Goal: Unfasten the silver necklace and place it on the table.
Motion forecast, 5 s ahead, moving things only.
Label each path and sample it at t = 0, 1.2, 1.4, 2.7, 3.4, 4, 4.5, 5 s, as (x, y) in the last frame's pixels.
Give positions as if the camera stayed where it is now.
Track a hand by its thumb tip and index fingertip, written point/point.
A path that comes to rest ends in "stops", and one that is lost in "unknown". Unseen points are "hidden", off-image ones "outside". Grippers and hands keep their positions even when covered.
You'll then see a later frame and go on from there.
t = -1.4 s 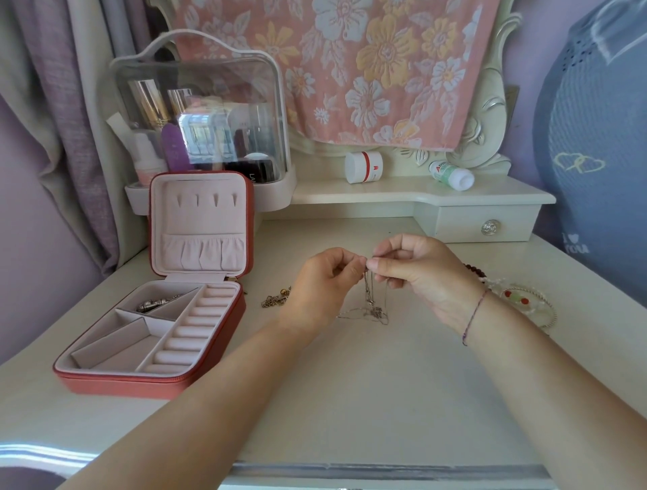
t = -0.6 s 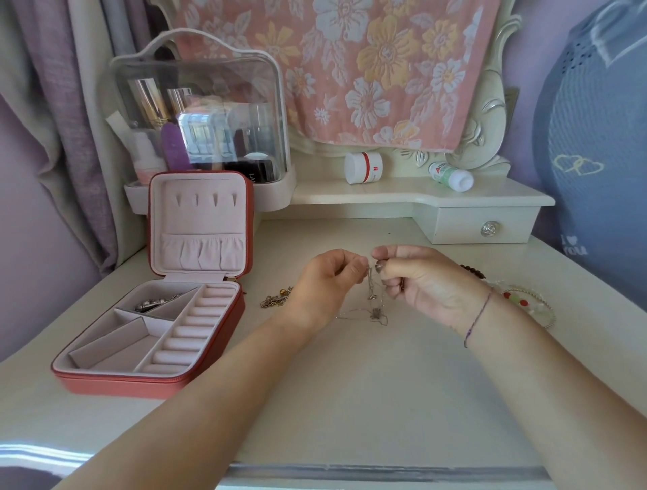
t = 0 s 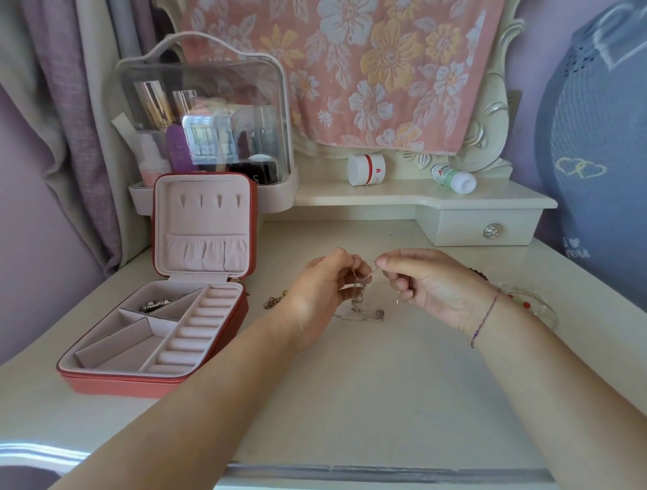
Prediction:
tangled silver necklace: (358, 299) (377, 292) (369, 292) (385, 284) (391, 292) (380, 293) (370, 304) (371, 309)
left hand: (351, 260)/(362, 269) (377, 267)/(380, 276) (376, 262)/(371, 276) (341, 234)/(329, 264) (374, 264)/(379, 267) (381, 277)/(385, 280) (371, 269)/(373, 274) (363, 265)/(367, 269)
right hand: (374, 265)/(379, 267) (391, 237)/(398, 248) (383, 245)/(385, 247) (401, 225)/(396, 233) (387, 236)/(386, 241) (392, 228)/(388, 239) (411, 223)/(411, 245) (374, 277)/(375, 283)

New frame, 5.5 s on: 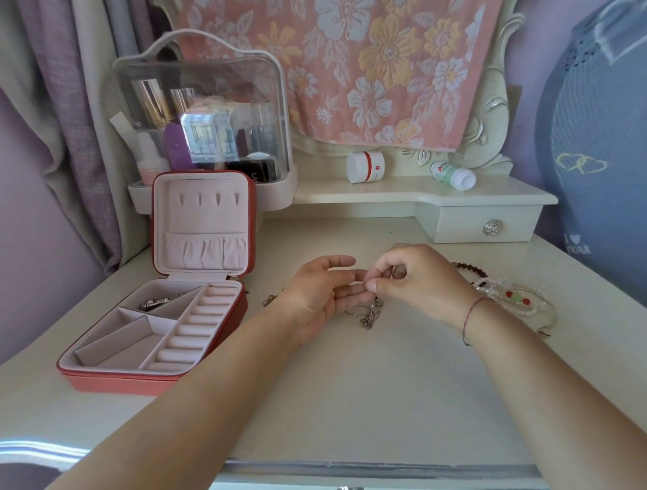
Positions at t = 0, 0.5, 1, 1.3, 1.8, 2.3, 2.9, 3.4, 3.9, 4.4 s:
tangled silver necklace: (372, 307) (376, 292) (367, 289) (368, 283) (373, 273) (389, 276) (418, 273) (410, 249) (395, 266) (376, 288)
left hand: (356, 276)/(358, 262) (374, 261)/(371, 273) (363, 264)/(369, 278) (358, 252)/(357, 277) (356, 246)/(359, 265) (341, 239)/(348, 257) (346, 246)/(342, 257) (351, 260)/(344, 270) (367, 258)/(371, 275) (373, 258)/(374, 265)
right hand: (364, 283)/(364, 283) (374, 259)/(374, 264) (377, 260)/(375, 262) (378, 256)/(375, 260) (391, 237)/(391, 241) (382, 259)/(381, 263) (421, 236)/(424, 241) (432, 219)/(446, 233) (398, 222)/(406, 233) (378, 242)/(379, 252)

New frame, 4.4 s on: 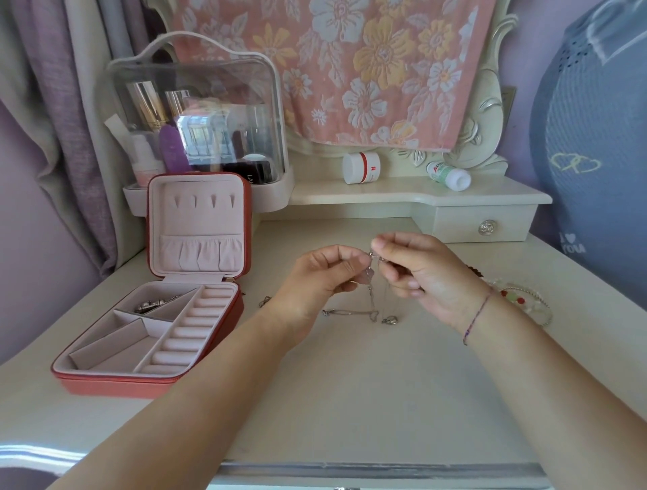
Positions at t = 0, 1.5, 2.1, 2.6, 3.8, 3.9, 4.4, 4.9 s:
tangled silver necklace: (371, 289) (364, 296) (365, 294) (364, 291) (358, 294) (358, 295) (364, 291) (362, 297)
left hand: (368, 259)/(369, 266) (360, 258)/(368, 267) (356, 264)/(369, 274) (360, 260)/(364, 270) (363, 263)/(359, 258) (367, 263)/(360, 257) (349, 256)/(369, 257) (368, 266)/(366, 273)
right hand: (373, 242)/(374, 252) (358, 266)/(359, 264) (365, 261)/(362, 269) (377, 255)/(382, 265) (361, 269)/(363, 274) (363, 272)/(364, 278) (372, 262)/(376, 264) (366, 270)/(369, 274)

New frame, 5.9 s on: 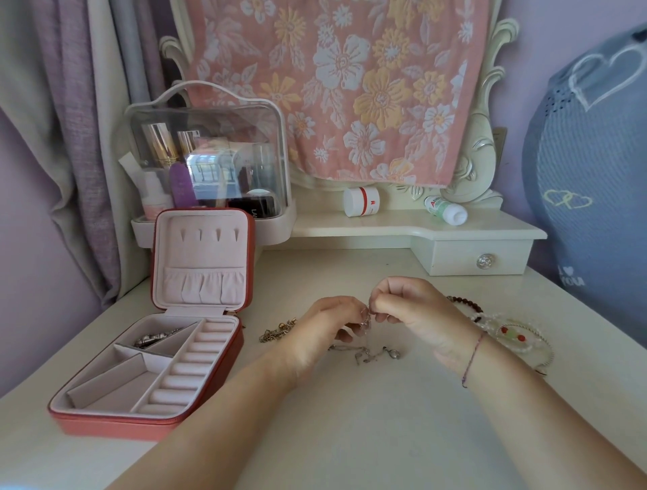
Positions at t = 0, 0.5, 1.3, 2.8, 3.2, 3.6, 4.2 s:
tangled silver necklace: (366, 340) (365, 332) (364, 326) (368, 329) (369, 320) (365, 325) (359, 342)
left hand: (363, 319)/(372, 325) (358, 302)/(363, 309) (337, 300)/(341, 306) (325, 266)/(322, 281) (317, 275)/(307, 268) (327, 279)/(322, 296) (328, 295)/(339, 315)
right hand: (367, 305)/(370, 312) (374, 294)/(379, 296) (384, 286)/(392, 289) (397, 280)/(399, 286) (418, 277)/(413, 276) (418, 243)/(405, 267) (390, 300)/(388, 305)

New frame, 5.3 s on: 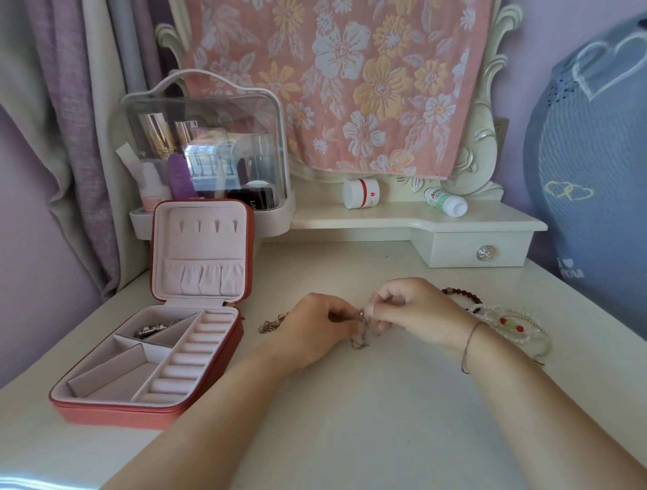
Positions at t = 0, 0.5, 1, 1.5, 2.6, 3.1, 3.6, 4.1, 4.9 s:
tangled silver necklace: (361, 328) (366, 304) (368, 305) (354, 318) (364, 314) (362, 314) (362, 313) (368, 302) (357, 320)
left hand: (364, 323)/(366, 326) (349, 276)/(354, 296) (343, 260)/(339, 297) (337, 253)/(372, 268) (353, 290)/(365, 277) (357, 294)/(356, 274) (338, 280)/(345, 256) (352, 301)/(361, 278) (334, 279)/(325, 272)
right hand: (367, 308)/(366, 312) (377, 269)/(375, 283) (378, 264)/(387, 289) (360, 296)/(354, 300) (367, 293)/(371, 299) (369, 300)/(374, 302) (361, 298)/(355, 312) (379, 276)/(370, 275) (372, 311)/(372, 297)

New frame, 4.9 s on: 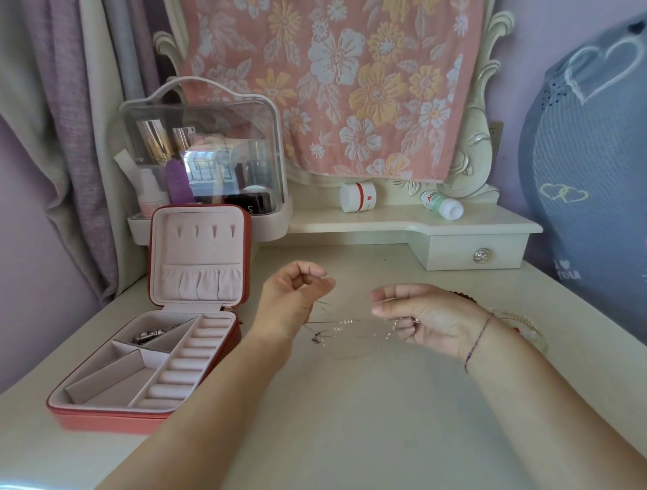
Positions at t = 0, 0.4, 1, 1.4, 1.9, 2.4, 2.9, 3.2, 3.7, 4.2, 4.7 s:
tangled silver necklace: (354, 323) (365, 321) (377, 319) (382, 316) (376, 298) (376, 320) (390, 291) (395, 293) (392, 290) (394, 294) (400, 288)
left hand: (331, 283)/(322, 276) (339, 289)/(338, 289) (358, 304)/(359, 307) (358, 308)/(360, 309) (312, 259)/(311, 261) (332, 292)/(330, 290) (369, 337)/(373, 315) (367, 329)/(368, 304) (349, 294)/(353, 311) (338, 299)/(360, 299) (365, 308)/(368, 308)
right hand: (369, 315)/(368, 301) (375, 291)/(375, 296) (393, 273)/(387, 275) (390, 262)/(384, 268) (417, 247)/(408, 251) (416, 250)/(410, 254) (423, 242)/(420, 244) (436, 242)/(434, 243) stops

